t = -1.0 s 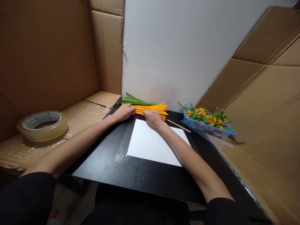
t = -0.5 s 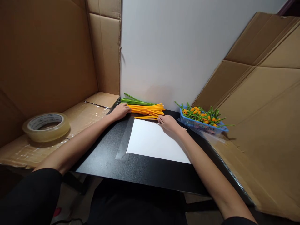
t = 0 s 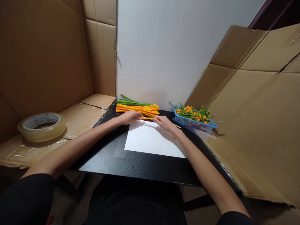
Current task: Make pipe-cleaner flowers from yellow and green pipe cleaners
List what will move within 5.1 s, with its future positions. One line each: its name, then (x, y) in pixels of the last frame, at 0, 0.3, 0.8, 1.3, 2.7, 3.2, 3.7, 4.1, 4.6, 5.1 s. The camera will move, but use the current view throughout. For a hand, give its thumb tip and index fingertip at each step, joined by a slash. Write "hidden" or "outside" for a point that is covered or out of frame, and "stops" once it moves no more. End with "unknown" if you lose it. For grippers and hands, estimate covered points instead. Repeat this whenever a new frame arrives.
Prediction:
yellow pipe cleaner: hidden hidden hidden hidden (154, 117) (151, 118) (141, 115) (141, 130) stops
yellow pipe cleaner: hidden hidden (145, 112) (149, 112) (157, 124) (153, 121) (156, 114) (160, 114) (173, 135) (171, 135)
left hand: (142, 119)/(143, 117) (139, 114)/(136, 117) (130, 110)/(126, 113) (129, 110)/(124, 113) (149, 110)/(145, 109) (150, 108)/(148, 109) (150, 109)/(148, 110) (149, 108)/(149, 111) (151, 110)/(149, 111) (153, 112)/(151, 110)
right hand: (153, 118)/(157, 124) (155, 119)/(158, 125) (161, 116)/(160, 117) (161, 114)/(164, 113) (151, 115)/(150, 119) (150, 118)/(150, 121) (155, 113)/(151, 109) (157, 115)/(153, 104) (153, 113)/(151, 111) (152, 112)/(151, 113)

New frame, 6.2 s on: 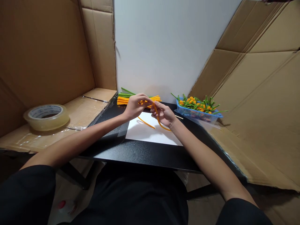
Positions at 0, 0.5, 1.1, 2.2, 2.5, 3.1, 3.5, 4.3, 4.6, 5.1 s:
yellow pipe cleaner: (139, 118) (131, 121) (131, 123) (108, 120) (117, 114) (119, 110) (121, 107) (120, 107) (122, 105) (123, 101)
yellow pipe cleaner: (161, 125) (174, 124) (176, 124) (176, 118) (178, 125) (177, 118) (177, 126) (176, 116) (175, 125) (179, 128)
left hand: (153, 103)/(153, 104) (147, 103)/(148, 105) (151, 104)/(149, 104) (150, 108)/(147, 110) (148, 106)/(148, 108) (148, 107)/(146, 108) (146, 107)/(147, 110) (147, 111)/(144, 113) (148, 107)/(147, 109) (147, 109)/(147, 111)
right hand: (153, 101)/(153, 106) (149, 107)/(150, 104) (151, 105)/(149, 105) (149, 109)/(149, 111) (149, 108)/(150, 111) (149, 109)/(148, 109) (149, 111)/(149, 112) stops

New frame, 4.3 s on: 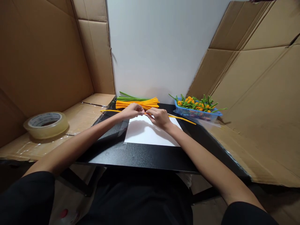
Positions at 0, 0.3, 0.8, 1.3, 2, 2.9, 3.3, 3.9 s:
yellow pipe cleaner: (118, 111) (119, 109) (121, 105) (121, 111) (117, 102) (115, 115) (113, 117) (114, 115)
yellow pipe cleaner: (174, 117) (174, 125) (178, 129) (174, 123) (169, 136) (163, 121) (159, 118) (168, 124)
thin wooden stick: (172, 116) (172, 116) (172, 116) (172, 116) (172, 116) (165, 114) (159, 110) (150, 117)
left hand: (145, 114)/(142, 115) (145, 110)/(145, 111) (145, 112)/(145, 113) (150, 113)/(147, 113) (145, 117)/(145, 121) (140, 118)/(142, 119) (140, 117)/(140, 118) (140, 115)/(142, 117)
right hand: (146, 114)/(145, 115) (147, 111)/(148, 114) (147, 113)/(147, 115) (148, 110)/(149, 115) (146, 118)/(151, 119) (165, 112)/(164, 114) (157, 109)/(156, 110) (146, 118)/(146, 118)

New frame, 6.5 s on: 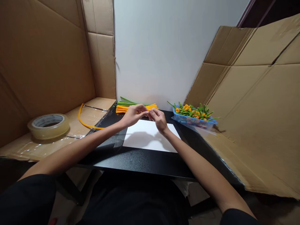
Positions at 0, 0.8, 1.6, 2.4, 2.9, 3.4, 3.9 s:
yellow pipe cleaner: (84, 124) (82, 122) (91, 119) (91, 121) (92, 122) (92, 120) (93, 120)
yellow pipe cleaner: (123, 122) (120, 116) (121, 123) (121, 121) (120, 120) (121, 119) (120, 121)
thin wooden stick: (152, 115) (148, 119) (152, 128) (151, 121) (151, 122) (150, 121) (146, 125)
left hand: (151, 112)/(147, 113) (140, 118)/(143, 114) (145, 112)/(141, 111) (149, 111)/(147, 112) stops
right hand: (149, 109)/(150, 118) (142, 121)/(143, 123) (145, 110)/(146, 112) (149, 109)/(148, 108) (148, 109)/(146, 108) (148, 109)/(150, 108) (148, 108)/(148, 110)

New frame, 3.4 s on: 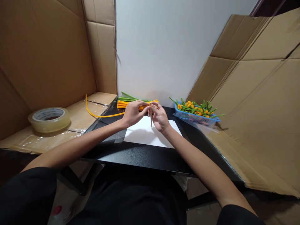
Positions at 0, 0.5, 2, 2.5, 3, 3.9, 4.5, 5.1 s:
yellow pipe cleaner: (93, 115) (94, 114) (95, 113) (96, 112) (102, 109) (105, 100) (103, 105) (103, 105)
yellow pipe cleaner: (121, 114) (121, 116) (121, 113) (121, 111) (136, 109) (138, 109) (142, 108) (145, 111)
thin wooden stick: (151, 117) (147, 120) (144, 116) (138, 116) (140, 111) (133, 111) (133, 112) (136, 113)
left hand: (149, 107)/(150, 107) (151, 106)/(148, 107) (146, 105)/(146, 108) (150, 105)/(147, 106) (151, 105)/(143, 104) (147, 109)/(146, 109) (145, 108)/(146, 105) (150, 111)/(143, 105)
right hand: (150, 105)/(152, 104) (150, 103)/(150, 105) (145, 106)/(145, 107) (148, 105)/(146, 106) (148, 105)/(146, 107) (145, 109)/(148, 112) (147, 110)/(147, 112) (146, 112)/(145, 113)

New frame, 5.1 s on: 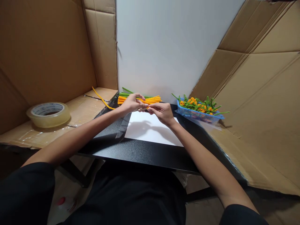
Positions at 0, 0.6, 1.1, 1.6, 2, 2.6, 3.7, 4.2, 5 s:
yellow pipe cleaner: (103, 100) (101, 100) (102, 100) (107, 87) (108, 90) (105, 96) (108, 97) (103, 95) (103, 92)
yellow pipe cleaner: (146, 107) (146, 109) (147, 110) (150, 109) (151, 109) (149, 113) stops
thin wooden stick: (138, 109) (138, 111) (137, 112) (133, 110) (134, 109) (136, 114) stops
left hand: (152, 107)/(144, 101) (148, 109)/(144, 104) (146, 110)/(145, 104) (149, 107)/(148, 107) (149, 113)/(147, 113) (148, 114)/(150, 109) (149, 111)/(149, 108) (148, 114)/(148, 114) (148, 113)/(149, 108)
right hand: (147, 108)/(147, 110) (147, 110)/(147, 108) (147, 111)/(148, 109) (149, 106)/(149, 113) (149, 113)/(149, 114) (148, 116)/(149, 116) (148, 113)/(148, 112) (148, 112)/(149, 117) (147, 115)/(148, 117)

